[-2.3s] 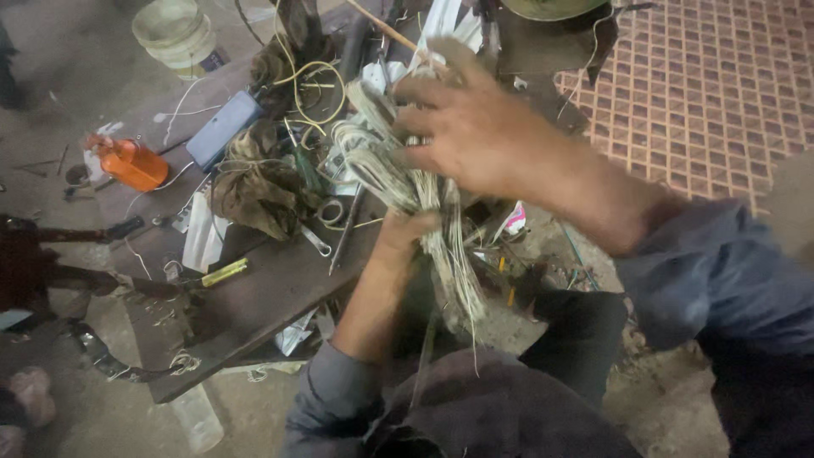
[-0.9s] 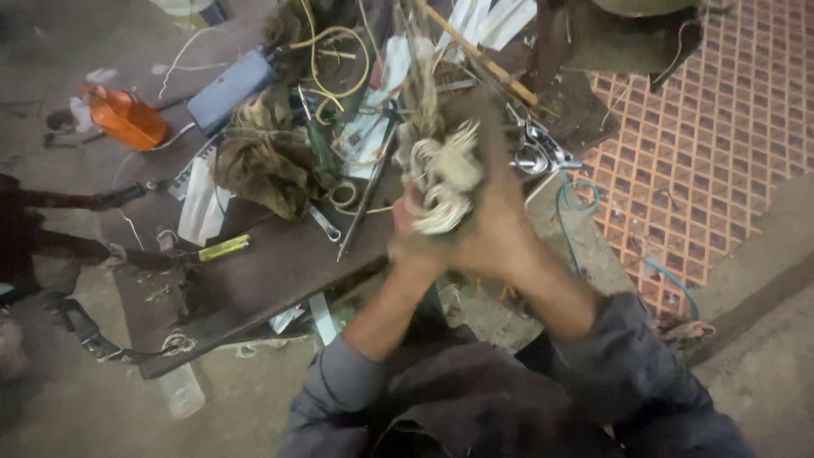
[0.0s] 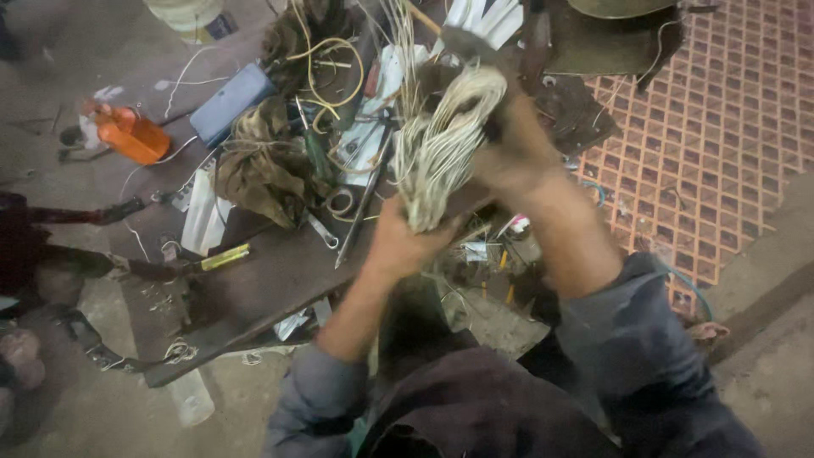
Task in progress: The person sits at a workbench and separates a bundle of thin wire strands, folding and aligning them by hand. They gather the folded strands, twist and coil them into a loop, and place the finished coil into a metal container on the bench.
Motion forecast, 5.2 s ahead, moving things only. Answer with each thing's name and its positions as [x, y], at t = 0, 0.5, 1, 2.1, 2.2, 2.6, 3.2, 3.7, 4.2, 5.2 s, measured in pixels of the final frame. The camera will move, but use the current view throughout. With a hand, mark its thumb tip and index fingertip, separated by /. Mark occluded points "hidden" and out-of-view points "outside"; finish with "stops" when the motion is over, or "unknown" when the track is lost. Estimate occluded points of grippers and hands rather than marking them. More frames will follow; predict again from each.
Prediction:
bundle of pale wire strands: [440, 150] [439, 180] [390, 150] [502, 308] [512, 327] [553, 198] [472, 256] [543, 205] [476, 180] [483, 179]
left hand: [458, 227]/[451, 201] [442, 260]/[443, 217] [422, 214]/[404, 170] [431, 296]/[453, 267] [452, 303]/[473, 282] [490, 227]/[489, 192] [482, 269]/[481, 250] [505, 274]/[517, 222] [443, 225]/[457, 194] [462, 226]/[467, 191]
right hand: [444, 150]/[460, 46] [479, 68]/[482, 50] [456, 237]/[481, 158] [634, 191]/[643, 178] [617, 171]/[628, 157] [544, 332]/[544, 322] [548, 281]/[546, 264] [523, 265]/[526, 262] [518, 240]/[526, 219] [522, 253]/[511, 227]

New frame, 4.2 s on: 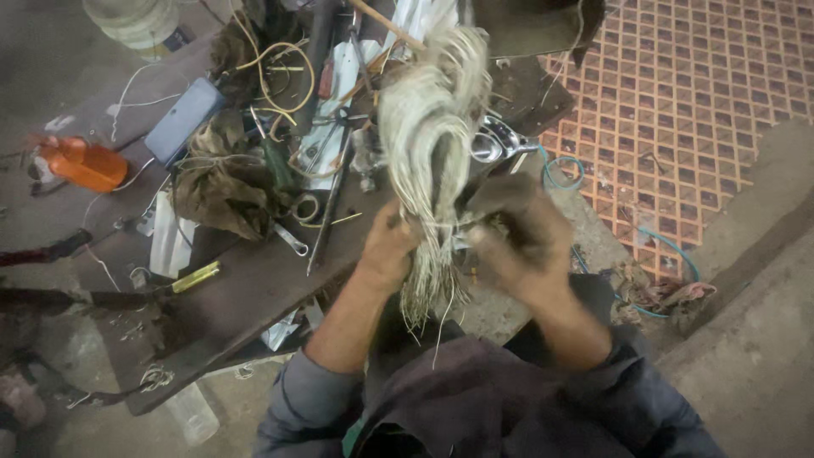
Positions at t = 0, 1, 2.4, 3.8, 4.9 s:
bundle of pale wire strands: [432, 172] [438, 170] [463, 180] [528, 230] [776, 374]
left hand: [407, 220]/[421, 187] [426, 219]/[430, 183] [443, 227]/[444, 185] [495, 273]/[492, 217] [466, 223]/[467, 195]
right hand: [474, 228]/[479, 206] [480, 240]/[463, 216] [471, 227]/[472, 228] [494, 279]/[496, 270] [758, 363]/[769, 368]

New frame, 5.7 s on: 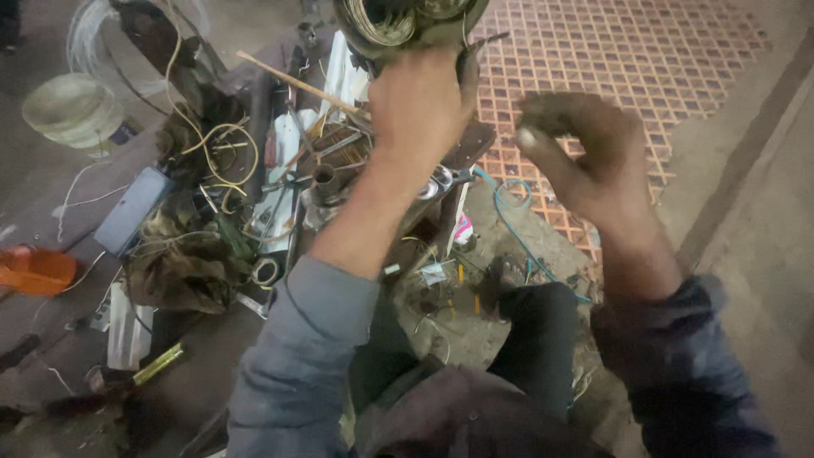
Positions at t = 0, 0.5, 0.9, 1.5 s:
left hand: [472, 66]/[449, 69] [496, 137]/[479, 125] unknown
right hand: [528, 138]/[536, 117] [457, 63]/[471, 53] [484, 129]/[490, 130] [443, 193]/[449, 180]

